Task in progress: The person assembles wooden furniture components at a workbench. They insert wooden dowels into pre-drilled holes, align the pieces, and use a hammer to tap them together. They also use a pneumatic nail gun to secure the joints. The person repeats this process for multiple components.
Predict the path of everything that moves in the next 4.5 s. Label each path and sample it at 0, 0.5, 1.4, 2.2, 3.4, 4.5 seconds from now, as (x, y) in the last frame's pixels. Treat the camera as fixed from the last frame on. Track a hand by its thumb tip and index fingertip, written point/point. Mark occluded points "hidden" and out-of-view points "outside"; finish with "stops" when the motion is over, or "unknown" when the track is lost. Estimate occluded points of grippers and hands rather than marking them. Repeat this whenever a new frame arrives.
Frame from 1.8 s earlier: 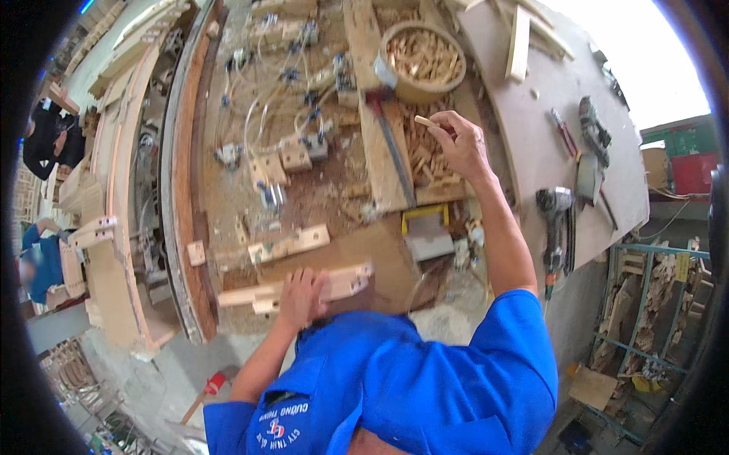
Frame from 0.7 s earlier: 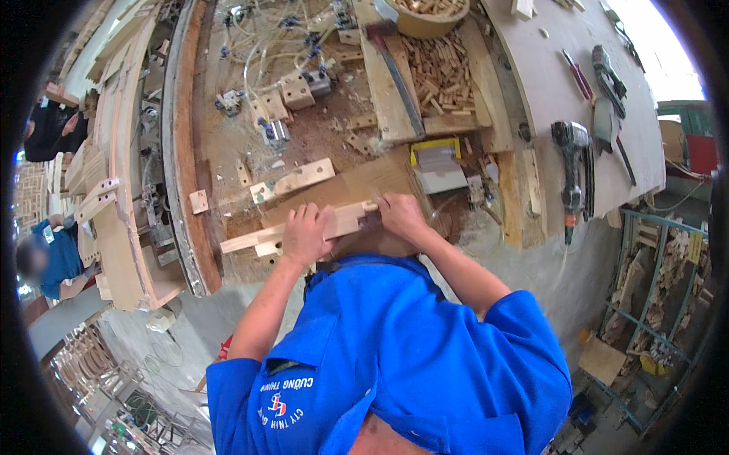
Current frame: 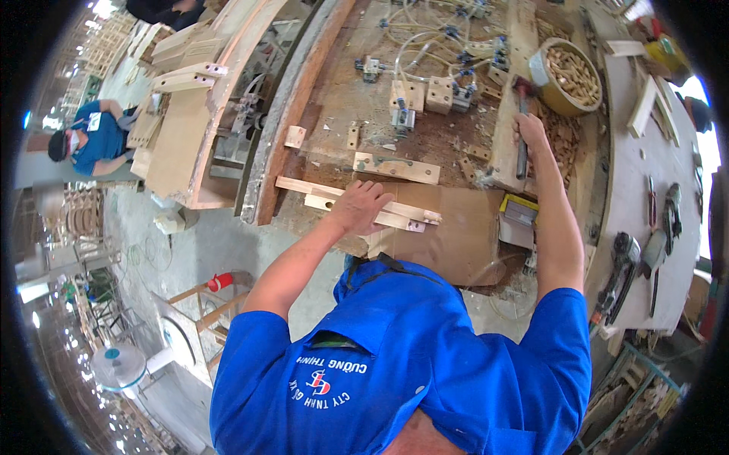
long mitered wooden rail: (355, 199) (348, 205) (347, 201) (347, 202) (461, 122) (465, 109)
short mitered wooden rail: (378, 217) (376, 221) (380, 218) (378, 219) (454, 154) (565, 144)
red-headed mallet: (523, 123) (488, 264) (433, 282) (446, 262) (508, 132) (508, 132)
left hand: (382, 227)/(389, 199) (370, 227)/(380, 202) (375, 226)/(383, 202) (371, 230)/(383, 203) (465, 193)/(450, 145) (467, 160)/(470, 63)
right hand: (512, 114)/(510, 120) (497, 250)/(493, 238) (442, 264)/(444, 254) (446, 251)/(448, 241) (409, 213)/(453, 165) (542, 183)/(595, 138)

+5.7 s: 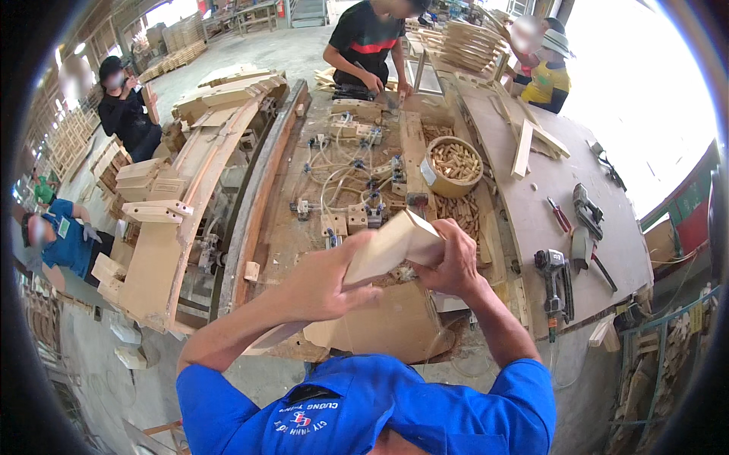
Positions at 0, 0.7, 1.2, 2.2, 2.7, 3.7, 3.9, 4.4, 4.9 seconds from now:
long mitered wooden rail: (353, 271) (340, 269) stops
short mitered wooden rail: (426, 241) (404, 225) (400, 228) (395, 235) (398, 231) stops
left hand: (375, 292)/(366, 231) (339, 287)/(333, 259) (338, 279)/(337, 255) (281, 281)/(294, 266) (282, 281)/(297, 265) (299, 214)/(295, 205) (304, 214)/(302, 208) (300, 229)/(295, 215) (328, 300)/(328, 297)
right hand: (414, 256)/(432, 222) (424, 264)/(434, 251) (433, 252)/(444, 245) (431, 260)/(439, 254) (415, 244)/(440, 221) (396, 253)/(429, 218) (395, 252)/(428, 219) (406, 248)/(432, 221) (480, 326)/(486, 327)

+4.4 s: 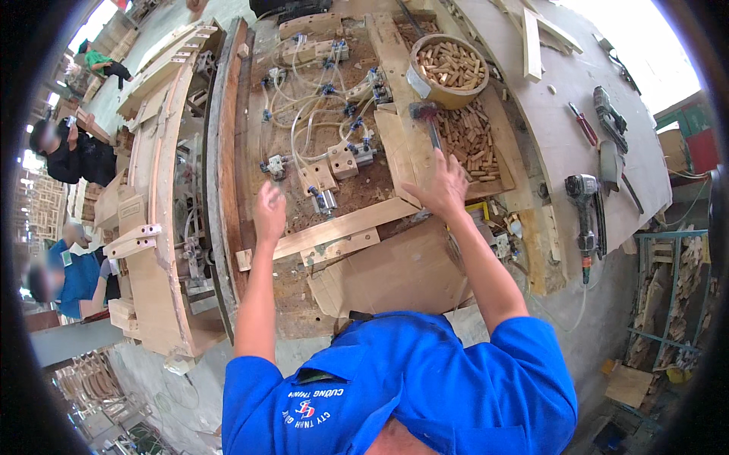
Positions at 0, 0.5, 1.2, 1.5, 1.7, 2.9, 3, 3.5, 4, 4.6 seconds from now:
left hand: (282, 192)/(272, 177) (336, 266)/(336, 260) (374, 280)/(371, 279) (375, 277)/(372, 277) stops
right hand: (412, 184)/(439, 146) (508, 257)/(514, 255) stops

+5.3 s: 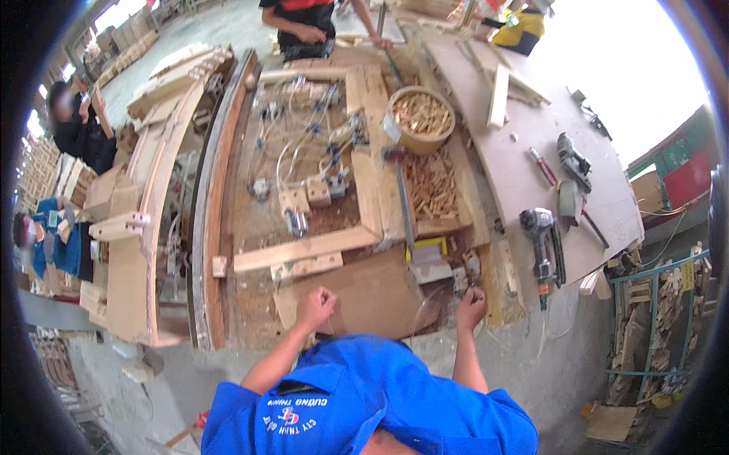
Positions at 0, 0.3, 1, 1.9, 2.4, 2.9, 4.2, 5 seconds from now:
left hand: (337, 296)/(333, 299) (340, 296)/(335, 299) (339, 297)/(334, 300) (339, 301)/(335, 301) (256, 197)/(250, 196) (266, 191)/(262, 189) stops

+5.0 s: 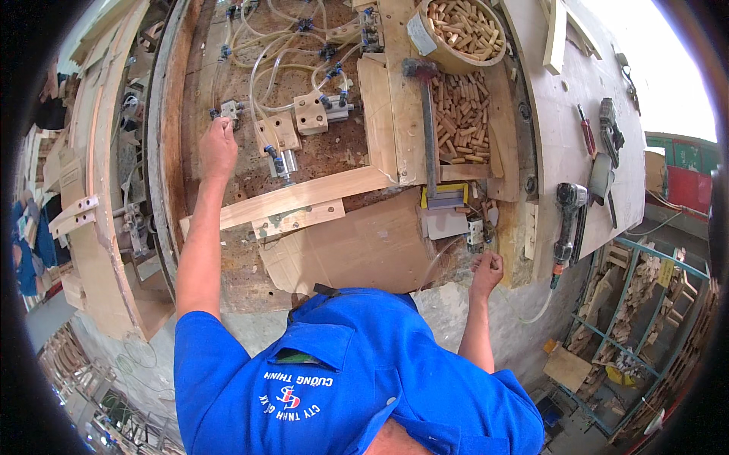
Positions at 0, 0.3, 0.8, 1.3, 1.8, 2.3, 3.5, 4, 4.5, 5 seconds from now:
pneumatic nail gun with orange fitting: (569, 222) (569, 222) (569, 222) (569, 222) (570, 214) (575, 222) (414, 217) (418, 197) stops
left hand: (231, 120)/(228, 117) (228, 129)/(226, 121) (240, 176)/(238, 167) (278, 199)/(277, 193) (313, 219)/(311, 214) (353, 236)/(352, 228) (405, 220)/(407, 217) (409, 205)/(411, 202) stops
right hand: (488, 248)/(486, 251) (487, 240)/(486, 245) (485, 238)/(485, 243) (483, 241)/(485, 241) (559, 220)/(576, 212) (577, 201)/(571, 208) (430, 202)/(409, 206) (432, 179)/(409, 182) stops

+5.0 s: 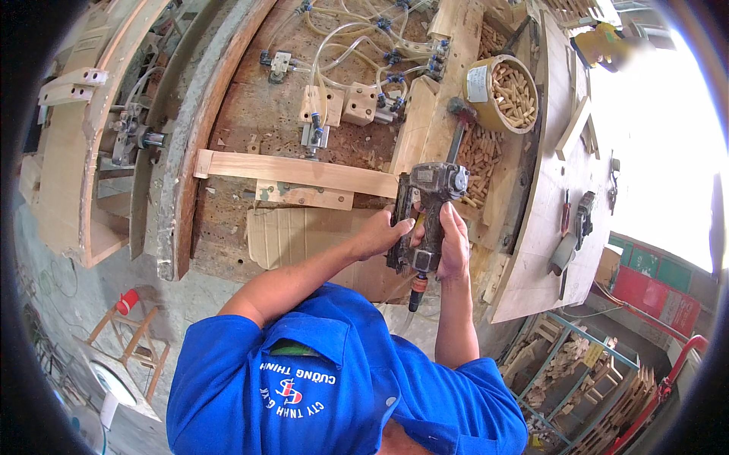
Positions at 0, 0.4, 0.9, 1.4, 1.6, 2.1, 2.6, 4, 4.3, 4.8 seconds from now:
pneumatic nail gun with orange fitting: (427, 216) (424, 216) (441, 225) (546, 276) (533, 275) (532, 286) stops
left hand: (414, 221)/(405, 219) (412, 221)/(404, 217) (423, 231)/(413, 224) (371, 244)/(369, 238) (347, 234)/(344, 226) (352, 241)/(348, 234) (343, 236)/(340, 232) (335, 231)/(334, 227) (303, 152)/(306, 152) (287, 60)/(278, 58)
right hand: (447, 204)/(425, 202) (444, 204)/(423, 203) (464, 215)/(446, 214) (542, 278)/(555, 275) (527, 273)/(543, 270) (442, 286)/(449, 281) (439, 282)/(447, 279) (437, 293)/(445, 287) (439, 292)/(449, 283) (440, 295)/(453, 285)

